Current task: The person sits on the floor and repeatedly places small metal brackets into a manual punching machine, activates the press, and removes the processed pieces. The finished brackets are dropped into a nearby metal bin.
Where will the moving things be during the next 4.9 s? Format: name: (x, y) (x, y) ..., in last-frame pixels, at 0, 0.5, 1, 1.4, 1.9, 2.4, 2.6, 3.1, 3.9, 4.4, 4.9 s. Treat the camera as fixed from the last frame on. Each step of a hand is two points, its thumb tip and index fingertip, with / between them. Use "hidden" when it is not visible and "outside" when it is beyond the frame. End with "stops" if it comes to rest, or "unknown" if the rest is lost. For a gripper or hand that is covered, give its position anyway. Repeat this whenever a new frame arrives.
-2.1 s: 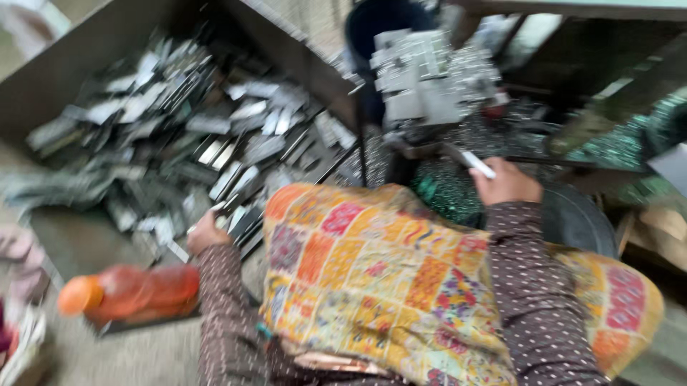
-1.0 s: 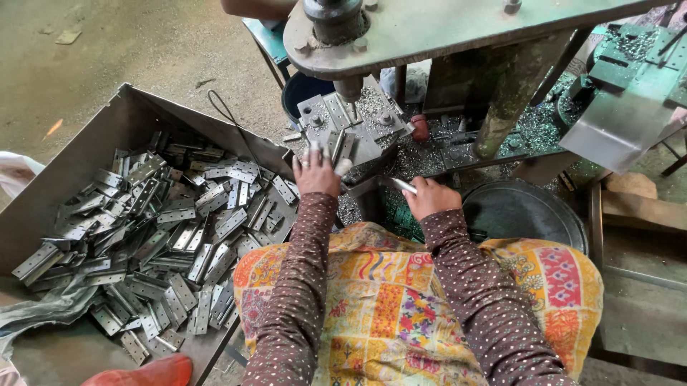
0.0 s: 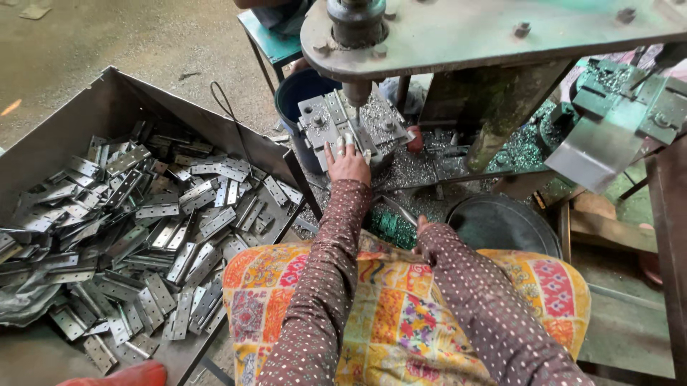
bent metal press lever: (397, 208) (396, 210) (398, 207) (396, 209) (395, 188) (393, 190) (396, 187) (395, 187) (398, 203) (401, 205) (402, 208)
steel hinge with holes: (356, 139) (348, 130) (346, 115) (340, 111) (354, 138) (360, 137) (341, 146) (361, 146) (358, 137) (358, 128) (349, 121)
left hand: (359, 160)/(358, 161) (359, 156)/(356, 160) (352, 146)/(351, 148) (349, 139)/(347, 146) (363, 175)/(354, 175) (355, 149)/(351, 145) (352, 176)/(356, 146) (360, 175)/(353, 157) (360, 156)/(357, 146) (367, 151)/(360, 156) (365, 150)/(359, 153)
right hand: (413, 248)/(427, 227) (407, 236)/(427, 236) (409, 231)/(426, 233) (415, 228)/(424, 227) (407, 192)/(418, 190) (410, 192)/(421, 194) (410, 191)/(419, 194) (408, 191)/(418, 193) (418, 239)/(429, 221) (416, 231)/(431, 229) (414, 234)/(431, 231)

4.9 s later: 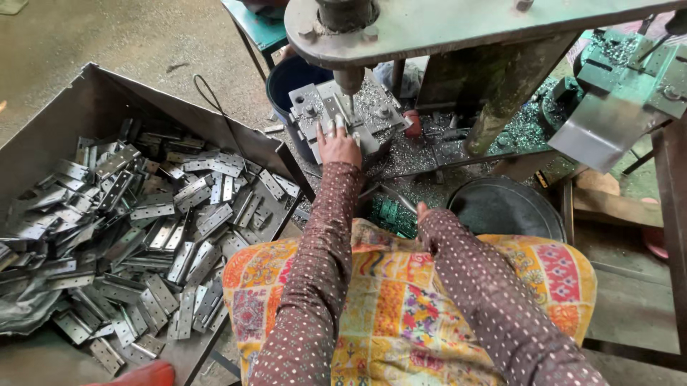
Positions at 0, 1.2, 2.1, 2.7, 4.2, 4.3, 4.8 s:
bent metal press lever: (397, 196) (381, 169) (383, 171) (388, 180) (392, 195) (389, 206) (390, 194)
steel hinge with holes: (337, 109) (333, 97) (333, 97) (333, 97) (329, 104) (325, 100) (325, 93)
steel hinge with holes: hidden (208, 287) (213, 282) (241, 161) (346, 135) (343, 131) (340, 122)
left hand: (355, 139)/(349, 143) (200, 303)/(191, 290) (213, 297)/(212, 288) (244, 175)/(237, 174) (355, 157)/(351, 161) (350, 153)/(346, 151) (349, 153)/(347, 156)
right hand: (410, 222)/(427, 218) (419, 181)/(428, 176) (405, 181)/(416, 176) (403, 189)/(414, 183) (402, 225)/(423, 218) (402, 229)/(423, 224) (403, 230)/(419, 211)

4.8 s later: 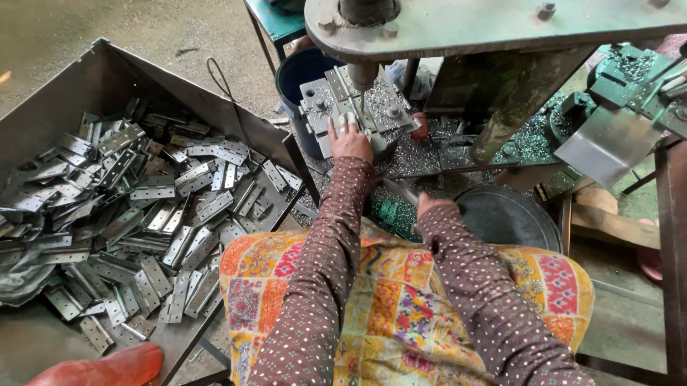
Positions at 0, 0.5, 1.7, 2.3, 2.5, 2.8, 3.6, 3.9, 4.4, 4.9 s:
bent metal press lever: (399, 189) (399, 185) (396, 195) (395, 178) (397, 175) (393, 178) (396, 178) (401, 194) (402, 187) (405, 186)
steel hinge with holes: (354, 114) (349, 111) (341, 96) (356, 131) (359, 143) (354, 117) (360, 130) (351, 119) (349, 113) (349, 106)
left hand: (362, 145)/(359, 148) (358, 139)/(354, 135) (351, 126)/(347, 129) (366, 169)/(361, 160) (369, 158)/(365, 150) (356, 123)/(347, 124) (365, 152)/(361, 148) (361, 142)/(358, 142) (366, 141)/(361, 143) (360, 142)/(358, 141)
right hand: (410, 225)/(427, 207) (414, 226)/(430, 208) (410, 229)/(425, 213) (409, 183)/(419, 180) (411, 181)/(420, 182) (412, 180)/(420, 182) (411, 182)/(421, 182) (413, 219)/(428, 215) (420, 209)/(433, 213) (419, 217)/(435, 203)

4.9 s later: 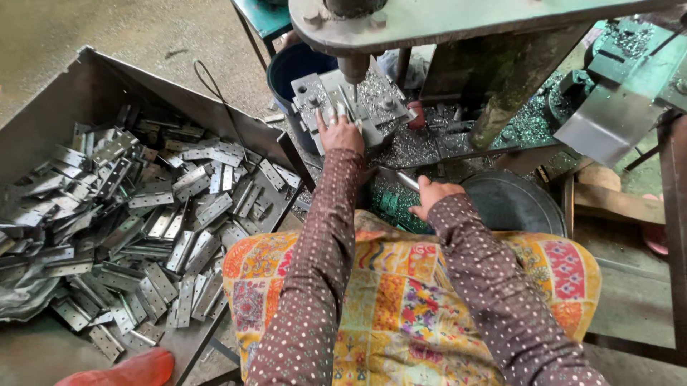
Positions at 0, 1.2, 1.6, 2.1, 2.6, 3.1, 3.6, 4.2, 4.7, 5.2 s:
bent metal press lever: (399, 177) (396, 161) (387, 159) (382, 158) (393, 169) (391, 172) (394, 177) stops
steel hinge with holes: (338, 99) (335, 86) (335, 86) (335, 86) (335, 86) (335, 86) (330, 88) (329, 82) (325, 75) hidden
steel hinge with holes: hidden hidden (186, 297) (175, 291) (253, 194) (356, 132) (348, 121) (343, 112) (338, 106) (332, 100)
left hand: (352, 135)/(349, 134) (243, 220)/(220, 207) (200, 315)/(170, 307) (175, 316)/(174, 309) (240, 206)/(240, 202) (357, 161)/(332, 143) (357, 145)/(352, 147) (357, 140)/(353, 145) (349, 137)/(348, 142) (350, 129)/(345, 140)
right hand: (415, 207)/(431, 192) (420, 171)/(430, 165) (426, 168)/(431, 166) (420, 166)/(424, 165) (411, 172)/(418, 170) (409, 172)/(415, 174) (410, 199)/(423, 189) (413, 217)/(427, 203) (413, 214)/(427, 197) (411, 215)/(424, 195)

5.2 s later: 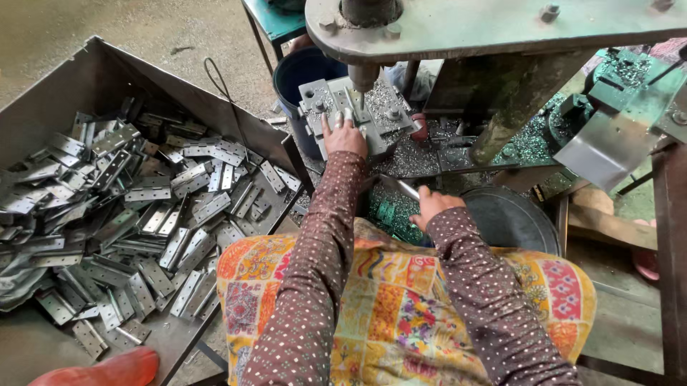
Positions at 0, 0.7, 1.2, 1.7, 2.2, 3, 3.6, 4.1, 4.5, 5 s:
bent metal press lever: (399, 186) (400, 195) (400, 178) (396, 180) (401, 179) (400, 194) (401, 200) (401, 196) (402, 200) (407, 174)
steel hinge with holes: (347, 104) (344, 94) (351, 112) (358, 125) (347, 133) (361, 120) (352, 110) (346, 101) (347, 96) (348, 88)
left hand: (362, 133)/(356, 144) (355, 129)/(353, 138) (363, 143)/(355, 140) (356, 145)/(352, 138) (335, 154)/(328, 139) (362, 146)/(360, 142) (362, 147)/(359, 146) (358, 135)/(353, 136) (357, 129)/(353, 133) (281, 201)/(271, 183)
right hand: (416, 223)/(430, 204) (416, 214)/(435, 215) (412, 192)/(424, 185) (414, 187)/(425, 181) (413, 187)/(424, 185) (423, 233)/(428, 216) (415, 231)/(430, 224) (420, 224)/(427, 219) (408, 232)/(425, 220) (421, 182)/(434, 171)

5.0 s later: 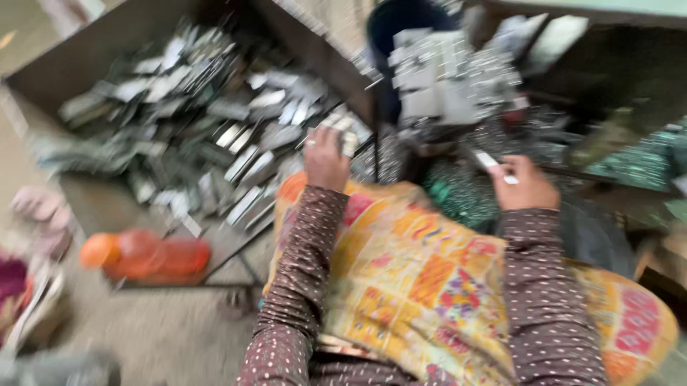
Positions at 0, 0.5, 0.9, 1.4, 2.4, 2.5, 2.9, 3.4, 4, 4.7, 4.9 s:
bent metal press lever: (480, 157) (466, 152) (467, 151) (467, 151) (467, 153) (466, 152) (467, 151) (466, 160) (466, 164) (456, 188) (462, 175)
steel hinge with holes: (448, 56) (448, 56) (448, 56) (448, 56) (448, 56) (448, 56) (448, 56) (448, 56) (448, 56) (432, 56) (435, 52)
steel hinge with holes: hidden hidden hidden (241, 208) (244, 203) (240, 202) (236, 198) (347, 109) (439, 110) (438, 98) (437, 90)
left hand: (343, 152)/(337, 131) (229, 226)/(220, 219) (221, 225)/(219, 216) (229, 213)/(228, 209) (229, 210)/(227, 205) (224, 205)/(222, 200) (226, 207)/(220, 193) (327, 113)/(325, 93) (440, 142)/(434, 134) (436, 123)/(433, 116) (437, 126)/(433, 120)
right hand: (494, 168)/(511, 160) (503, 172)/(508, 171) (502, 169)/(509, 169) (502, 168)/(509, 168) (496, 162)/(503, 165) (496, 163)/(503, 165) (496, 160)/(503, 163) (491, 168)/(498, 170) (485, 169)/(491, 173) (463, 215)/(476, 221) (467, 208)/(486, 207)

